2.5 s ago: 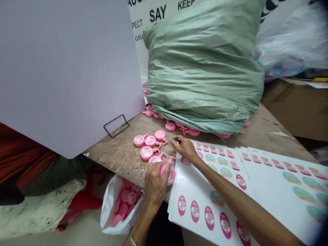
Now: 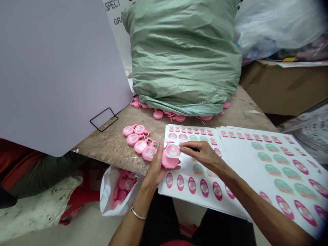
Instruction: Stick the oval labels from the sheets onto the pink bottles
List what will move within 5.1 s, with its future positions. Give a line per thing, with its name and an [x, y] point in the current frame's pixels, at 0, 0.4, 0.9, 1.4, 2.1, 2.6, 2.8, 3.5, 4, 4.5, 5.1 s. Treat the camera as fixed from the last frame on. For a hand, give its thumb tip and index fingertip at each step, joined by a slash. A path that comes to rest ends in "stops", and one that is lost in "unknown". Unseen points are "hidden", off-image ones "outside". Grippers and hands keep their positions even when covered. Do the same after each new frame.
pink pump bottle: [149, 153] [149, 153] [149, 153] [149, 153] [149, 153] [149, 153] [149, 153] [131, 147] [127, 148] stops
pink pump bottle: [171, 157] [174, 160] [176, 160] [176, 160] [176, 161] [177, 159] [177, 158] [150, 147] [149, 145] stops
pink pump bottle: hidden hidden hidden hidden hidden hidden [182, 118] [178, 118] [178, 148] stops
small black blade tool: [194, 149] [193, 155] [195, 155] [195, 155] [196, 155] [197, 155] [196, 154] [195, 154] [195, 154] [193, 144] [196, 144]
pink oval label: [173, 150] [175, 159] [177, 160] [177, 160] [177, 160] [178, 160] [178, 156] [159, 149] [149, 145] stops
right hand: [181, 148]/[178, 149] [183, 156]/[178, 153] [184, 156]/[180, 153] [184, 157]/[180, 153] [184, 157]/[181, 153] [185, 157]/[181, 153] [185, 154]/[185, 149] [176, 119]/[183, 117] [184, 142]/[190, 151] [193, 142]/[192, 144] [191, 143]/[193, 145]

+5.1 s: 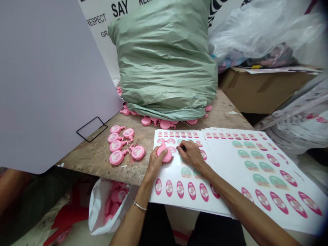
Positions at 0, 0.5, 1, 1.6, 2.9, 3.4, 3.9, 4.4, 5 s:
pink pump bottle: [164, 154] [162, 154] [166, 156] [166, 157] [166, 156] [143, 156] [144, 159] stops
pink pump bottle: [165, 124] [165, 124] [165, 124] [165, 124] [165, 124] [165, 124] [163, 127] [157, 164] [167, 148]
small black blade tool: [182, 148] [184, 148] hidden hidden [183, 150] [176, 127] [180, 124] [178, 143] [183, 140]
pink oval label: [172, 149] [173, 149] [168, 153] [166, 154] [167, 153] [145, 156] stops
left hand: [168, 149]/[166, 148] [165, 149]/[164, 147] [155, 145]/[164, 144] [156, 145]/[167, 144] [167, 149]/[169, 149] [143, 150]/[142, 151] [145, 142]/[142, 137] [161, 155]/[161, 155] [169, 140]/[168, 140]
right hand: [178, 147]/[180, 149] [176, 147]/[181, 148] [174, 150]/[171, 149] [172, 151]/[169, 148] [174, 149]/[175, 143] [173, 129]/[175, 127] [173, 126]/[175, 128] [179, 139]/[179, 143] [182, 140]/[182, 142]

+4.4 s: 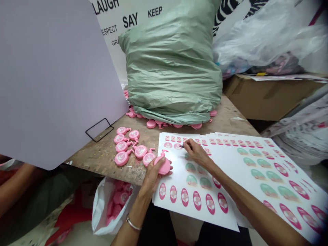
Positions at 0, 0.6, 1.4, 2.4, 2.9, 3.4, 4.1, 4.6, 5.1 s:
pink pump bottle: [162, 165] [172, 150] [172, 150] [170, 149] [175, 156] [174, 155] [174, 155] [174, 155] hidden
small black blade tool: [183, 146] [187, 143] [189, 146] [192, 151] [194, 156] [193, 155] [193, 155] [192, 154] [182, 147]
pink oval label: [178, 146] [178, 146] [180, 146] [181, 137] [176, 154] [174, 153] [174, 152] [174, 152] [172, 156]
white sheet of oval labels: [189, 173] [189, 173] [189, 173] [189, 177] [190, 179] stops
left hand: [166, 156]/[166, 157] [174, 142]/[173, 142] [174, 142]/[174, 143] [171, 142]/[171, 143] [163, 145]/[177, 147] [163, 144]/[176, 146] [163, 143]/[175, 144] [177, 149]/[177, 146] unknown
right hand: [184, 142]/[184, 146] [187, 144]/[187, 145] [187, 145]/[188, 148] [187, 137]/[188, 140] [183, 153]/[180, 150] [182, 153]/[180, 150] [181, 152]/[181, 150] [181, 152]/[182, 150] [172, 149]/[177, 140]

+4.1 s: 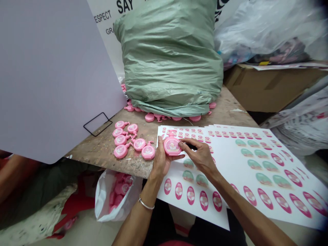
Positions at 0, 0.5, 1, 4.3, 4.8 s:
pink pump bottle: [172, 146] [172, 146] hidden [185, 161] hidden
small black blade tool: [191, 146] [189, 146] [180, 139] hidden hidden
pink oval label: [172, 144] [172, 144] [169, 148] [187, 164] [185, 162]
left hand: [161, 135]/[173, 136] [175, 140]/[175, 138] unknown
right hand: [179, 144]/[179, 142] [179, 143]/[180, 142] [170, 141]/[175, 132] [192, 164]/[189, 160] [189, 159]/[187, 151]

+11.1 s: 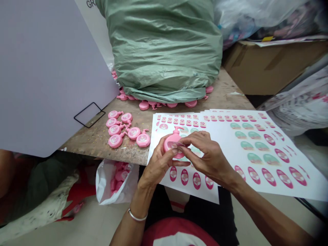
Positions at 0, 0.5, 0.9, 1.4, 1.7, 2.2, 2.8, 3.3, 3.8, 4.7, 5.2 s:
pink pump bottle: [174, 146] [177, 143] [177, 151] [176, 151] [179, 150] [177, 150] [161, 146] [169, 149] stops
small black blade tool: hidden hidden hidden [191, 160] [191, 160] [186, 154] [182, 149] [182, 145] [180, 144] [178, 149] [181, 135]
pink oval label: [174, 146] [176, 141] [175, 150] [174, 150] [178, 148] [177, 150] [161, 145] [168, 148] stops
left hand: [180, 148]/[177, 134] [183, 145]/[181, 135] [184, 156]/[183, 142] [182, 159]/[181, 143] [178, 149]/[183, 141] [169, 139]/[182, 135] [155, 137]/[163, 136] [161, 139]/[172, 141] [160, 139]/[173, 141] [162, 140]/[169, 141] [159, 139]/[170, 142]
right hand: [181, 146]/[178, 148] [187, 144]/[184, 133] [175, 144]/[181, 126] [190, 135]/[179, 132] [194, 137]/[182, 134] [185, 149]/[181, 140] [181, 148]/[182, 148] [182, 145]/[178, 144] [178, 144]/[177, 143] [174, 148]/[176, 149] [185, 144]/[183, 135]

